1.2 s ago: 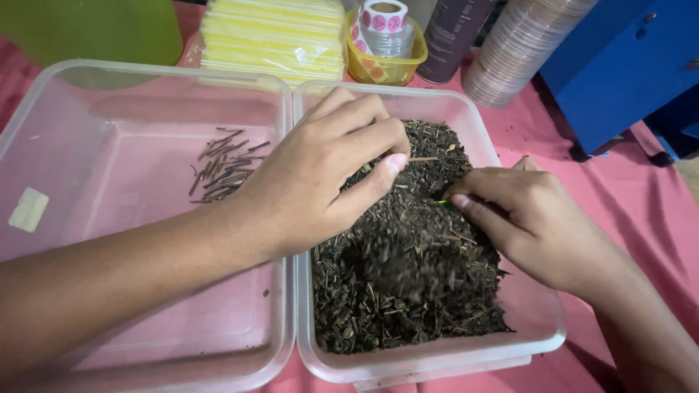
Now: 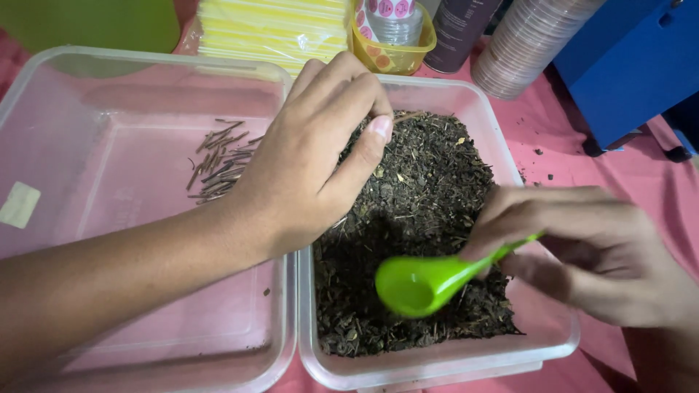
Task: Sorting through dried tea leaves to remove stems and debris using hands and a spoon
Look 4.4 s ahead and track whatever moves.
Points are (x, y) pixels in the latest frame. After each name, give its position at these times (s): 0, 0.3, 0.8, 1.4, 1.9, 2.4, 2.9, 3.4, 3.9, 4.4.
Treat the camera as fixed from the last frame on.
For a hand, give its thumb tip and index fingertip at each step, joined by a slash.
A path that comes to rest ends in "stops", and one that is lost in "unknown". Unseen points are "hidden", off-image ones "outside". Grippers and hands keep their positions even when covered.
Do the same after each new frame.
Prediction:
green plastic spoon: (437, 278) (442, 296) (437, 258) (427, 184) (411, 256) (392, 255) (418, 187) (395, 309) (417, 213) (473, 151)
right hand: (502, 264)/(467, 259) (501, 263)/(455, 273) (493, 237)/(451, 233) (479, 173)/(465, 165) (470, 226)/(443, 227) (450, 247)/(419, 226) (468, 183)/(455, 174) (454, 275)/(423, 279) (473, 205)/(455, 202) (540, 139)/(519, 141)

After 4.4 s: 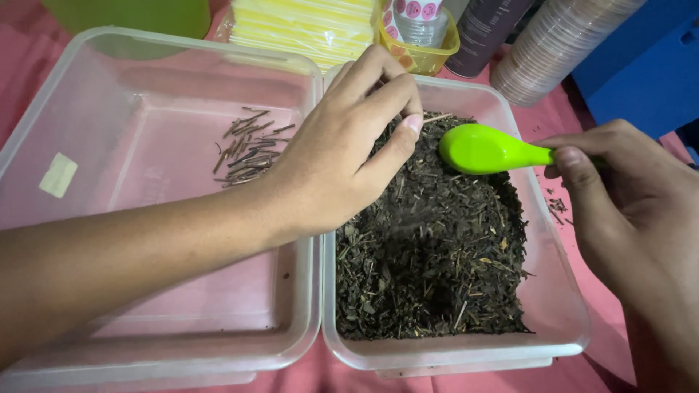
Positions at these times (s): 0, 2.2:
green plastic spoon: (497, 152) (503, 270)
right hand: (564, 143)/(543, 145) (550, 241)/(517, 247)

